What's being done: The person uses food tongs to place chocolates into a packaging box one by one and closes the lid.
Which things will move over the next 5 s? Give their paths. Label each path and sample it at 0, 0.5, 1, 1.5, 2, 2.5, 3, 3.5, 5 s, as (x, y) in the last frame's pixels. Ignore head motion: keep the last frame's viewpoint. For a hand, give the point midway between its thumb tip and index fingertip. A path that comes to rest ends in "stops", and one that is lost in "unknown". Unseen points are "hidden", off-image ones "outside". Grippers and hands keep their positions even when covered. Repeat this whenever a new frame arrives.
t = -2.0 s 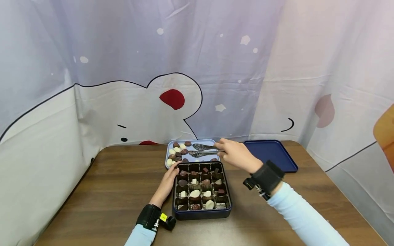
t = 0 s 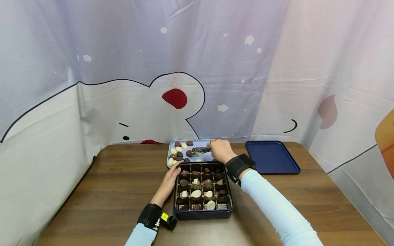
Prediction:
metal food tongs: (202, 150) (220, 146) (235, 164) (246, 187) (250, 191) (244, 174) (245, 155) (239, 159) (245, 170)
brown oval chocolate: (190, 153) (201, 146) (213, 167) (224, 191) (223, 206) stops
right hand: (211, 150) (230, 146) (250, 162) (260, 184) (262, 188) (257, 175) (257, 160) (248, 163) (265, 160)

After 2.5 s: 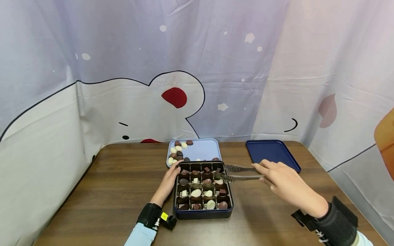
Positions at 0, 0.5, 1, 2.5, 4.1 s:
metal food tongs: (244, 174) (245, 154) (239, 159) (245, 169) (245, 169)
right hand: (258, 174) (257, 159) (248, 162) (265, 160) unknown

